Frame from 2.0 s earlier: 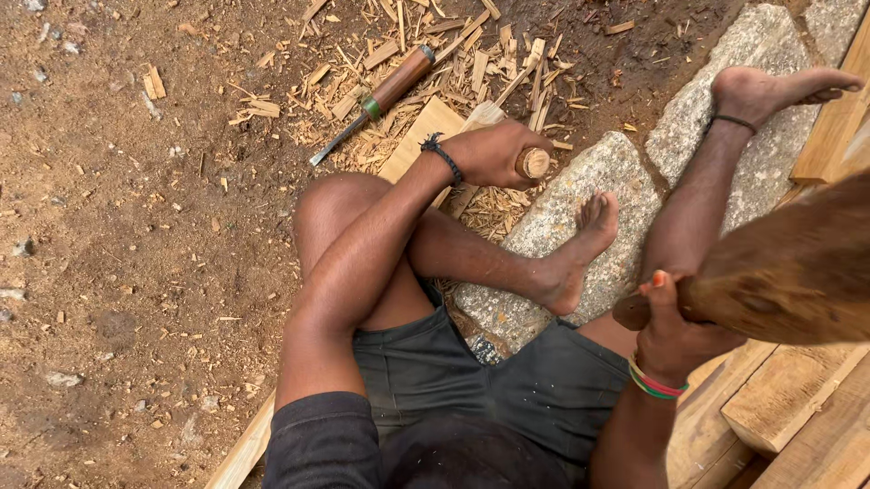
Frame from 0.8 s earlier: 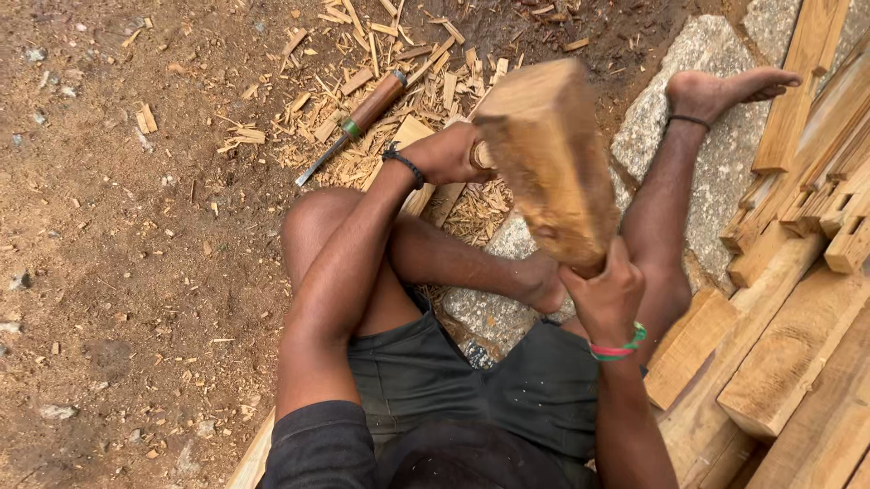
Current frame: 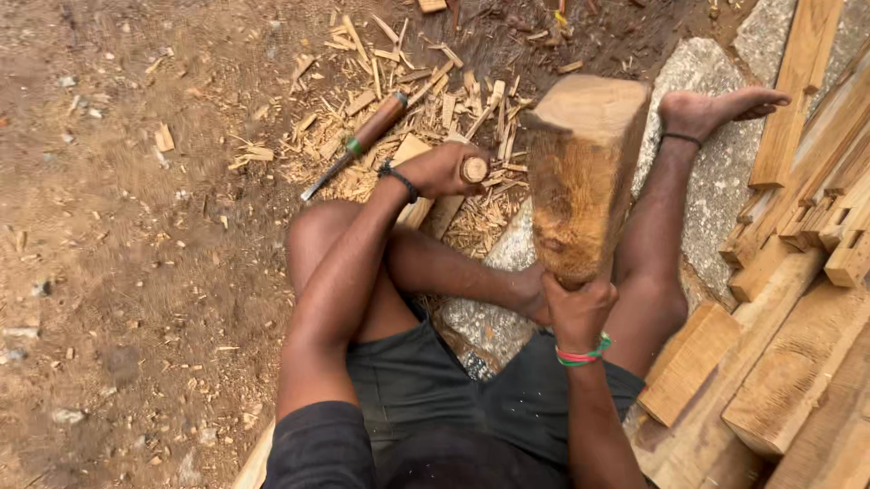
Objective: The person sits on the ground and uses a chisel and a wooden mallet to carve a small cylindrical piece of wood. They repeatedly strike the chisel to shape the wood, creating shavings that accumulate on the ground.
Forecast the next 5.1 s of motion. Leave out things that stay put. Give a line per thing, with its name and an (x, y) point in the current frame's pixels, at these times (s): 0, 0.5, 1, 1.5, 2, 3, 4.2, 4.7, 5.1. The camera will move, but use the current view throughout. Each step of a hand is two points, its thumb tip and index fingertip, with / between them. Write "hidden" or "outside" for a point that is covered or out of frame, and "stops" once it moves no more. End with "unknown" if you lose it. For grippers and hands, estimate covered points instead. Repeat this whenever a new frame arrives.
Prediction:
large wooden mallet: (582, 183) (510, 208) (720, 251) (640, 210) (680, 204) (665, 179) (588, 151) (591, 185) (609, 175)
wide chisel with pale-topped wooden handle: (473, 170) (448, 160) (435, 138) (468, 147) (500, 143) (506, 148) (496, 140) (513, 140) (513, 143)
left hand: (482, 192)/(490, 162) (461, 175)/(463, 161) (465, 154)/(449, 149) (492, 166)/(477, 158) (512, 165)/(508, 145) (513, 176)/(517, 140) (506, 166)/(508, 136) (519, 165)/(522, 124) (517, 168)/(522, 126)
right hand: (544, 267)/(583, 249) (533, 284)/(558, 270) (594, 264)/(621, 258) (558, 264)/(586, 254) (577, 260)/(605, 252) (569, 251)/(611, 235) (549, 225)/(611, 188) (549, 254)/(597, 225) (552, 246)/(607, 220)

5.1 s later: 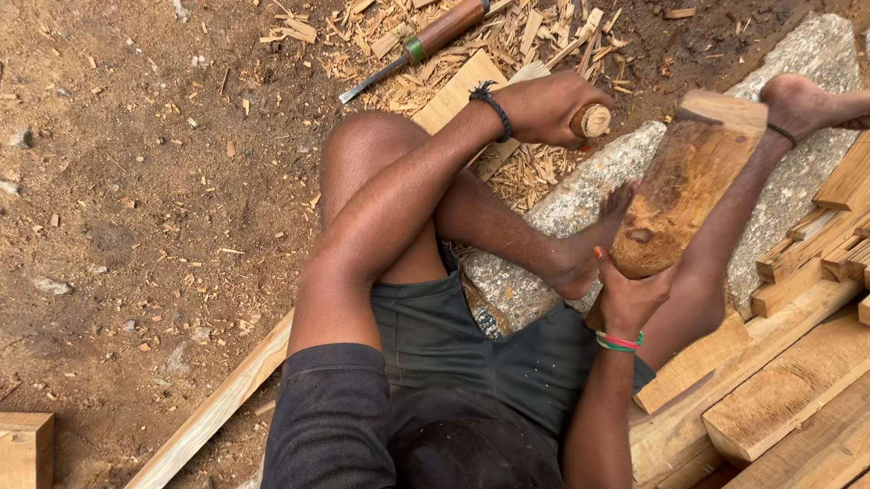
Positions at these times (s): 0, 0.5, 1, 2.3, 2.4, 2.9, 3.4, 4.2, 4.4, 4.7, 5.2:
large wooden mallet: (687, 187) (763, 206) (785, 170) (589, 125) (581, 139) (694, 143) (740, 156) (802, 155) (826, 157) (843, 160) (669, 125)
wide chisel with pale-topped wooden handle: (591, 121) (597, 121) (573, 123) hidden hidden (517, 82) (532, 87) (546, 99) (555, 108) (566, 119) (542, 130)
left hand: (588, 152)/(608, 104) (592, 152)/(608, 108) (574, 154)/(584, 119) (538, 152)/(547, 126) (520, 149)/(529, 135) (538, 122)/(522, 108) (556, 125)/(542, 111) (564, 134)/(551, 116) (568, 140)/(559, 120) (571, 146)/(578, 115) (554, 157)/(565, 129)
right hand: (596, 247)/(665, 235) (638, 231)/(696, 233) (635, 221)/(706, 217) (606, 213)/(686, 174) (605, 220)/(678, 178) (640, 223)/(734, 199) (640, 212)/(702, 203) (672, 193)/(710, 187) (687, 192)/(733, 190) (693, 191)/(768, 189) (637, 204)/(733, 176)

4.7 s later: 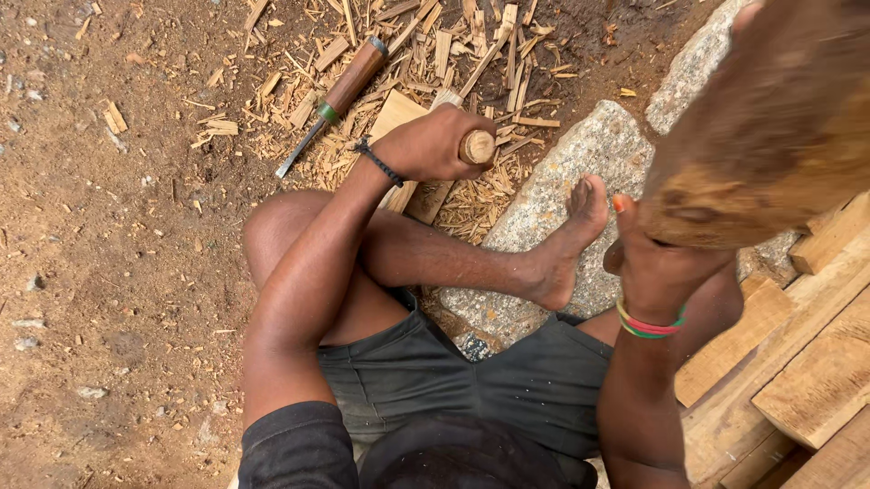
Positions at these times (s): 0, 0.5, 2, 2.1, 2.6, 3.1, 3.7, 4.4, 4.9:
large wooden mallet: (761, 136) (562, 138) (545, 196) (570, 211) (645, 218) (639, 212) (638, 206) (643, 207) (655, 206)
wide chisel with pale-topped wooden handle: (477, 147) (457, 163) (469, 164) (464, 148) (445, 158) (333, 96) (433, 120) (416, 100) (418, 106)
left hand: (489, 173)/(489, 139) (475, 187)/(483, 155) (480, 189)/(485, 156) (484, 181)/(477, 159) (470, 185)/(458, 169) (385, 88)/(349, 58) (455, 136)/(446, 98) (447, 87)/(422, 83) (460, 96)/(442, 96)
right hand: (611, 201)/(687, 185) (558, 225)/(645, 177) (552, 277)/(600, 217) (551, 289)/(598, 237) (594, 282)/(595, 280) (602, 251)/(595, 254) (598, 245)/(594, 247) (604, 248)/(604, 251) (611, 247)/(609, 255)

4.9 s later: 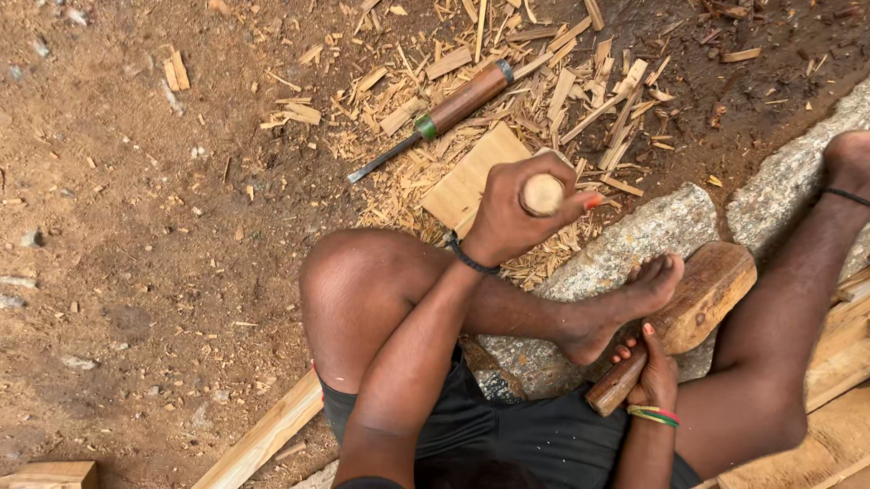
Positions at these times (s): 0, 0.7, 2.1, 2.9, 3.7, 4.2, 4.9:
large wooden mallet: (700, 299) (693, 298) (748, 309) (697, 247) (640, 263) (610, 254) (614, 278)
left hand: (595, 202)/(572, 193) (580, 210)/(562, 204) (570, 214)/(553, 212) (564, 217)/(554, 209) (568, 248)/(566, 213) (569, 252)/(571, 219) (572, 267)/(584, 230)
right hand: (646, 325)/(640, 330) (643, 322)/(634, 325) (653, 334)/(665, 330) (685, 349)/(799, 328) (679, 362)/(805, 336) (661, 347)/(752, 320) (644, 366)/(744, 349)

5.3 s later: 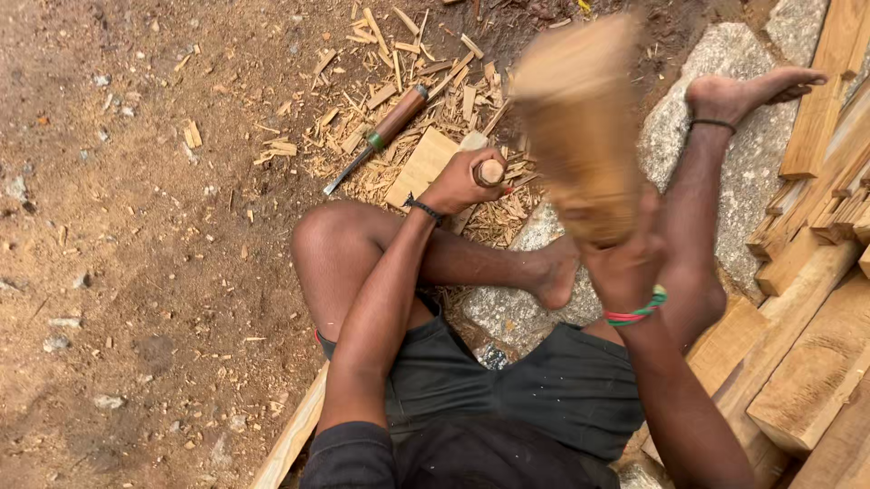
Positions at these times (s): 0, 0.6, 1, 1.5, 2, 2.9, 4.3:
large wooden mallet: (585, 136) (778, 134) (564, 158) (521, 175) (574, 206) (573, 178) (568, 185)
wide chisel with pale-topped wooden handle: (488, 173) (484, 175) (484, 176) (473, 163) (462, 152) (502, 157) (419, 146)
left hand: (505, 195)/(503, 172) (502, 198)/(495, 181) (504, 198)/(497, 180) (495, 200)/(496, 178) (486, 157)/(466, 138) (521, 153)/(505, 135) (448, 132)/(445, 140)
right hand: (577, 230)/(631, 186) (645, 208)/(715, 191) (575, 234)/(627, 185) (579, 222)/(610, 181) (548, 271)/(562, 261) (541, 252)/(550, 248) (543, 247)/(559, 236)

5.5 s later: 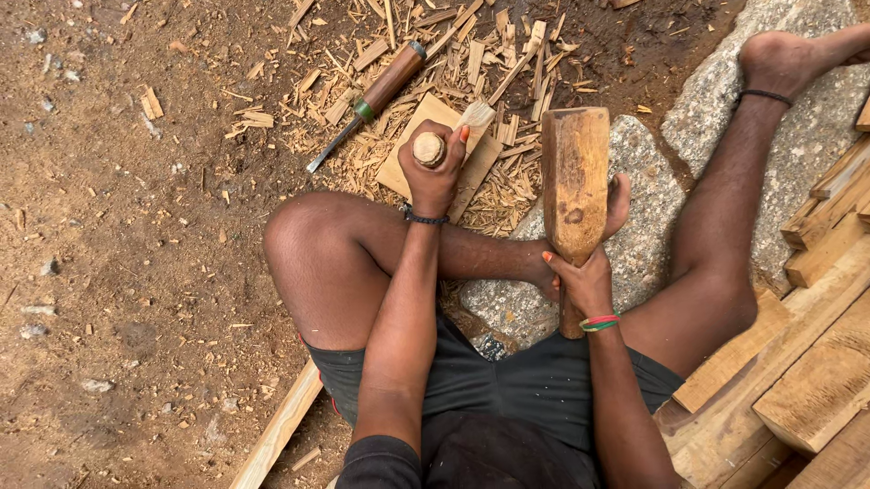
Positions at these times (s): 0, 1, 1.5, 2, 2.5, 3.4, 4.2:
large wooden mallet: (575, 186) (665, 102) (589, 100) (721, 112) (567, 135) (733, 246) (647, 124)
wide chisel with pale-topped wooden handle: (428, 149) (455, 129) (483, 152) (508, 145) (523, 157) (533, 148) (516, 146)
left hand: (465, 130)/(457, 142) (488, 123)/(478, 128) (506, 149)/(491, 157) (527, 143)/(512, 135) (541, 147)/(524, 138) (546, 142)/(534, 138) (536, 150)/(520, 136)
right hand: (547, 254)/(563, 247) (627, 194)/(714, 146) (615, 215)/(704, 157) (646, 221)/(704, 209) (597, 213)/(649, 166) (630, 187)/(692, 160) (632, 229)/(667, 193)

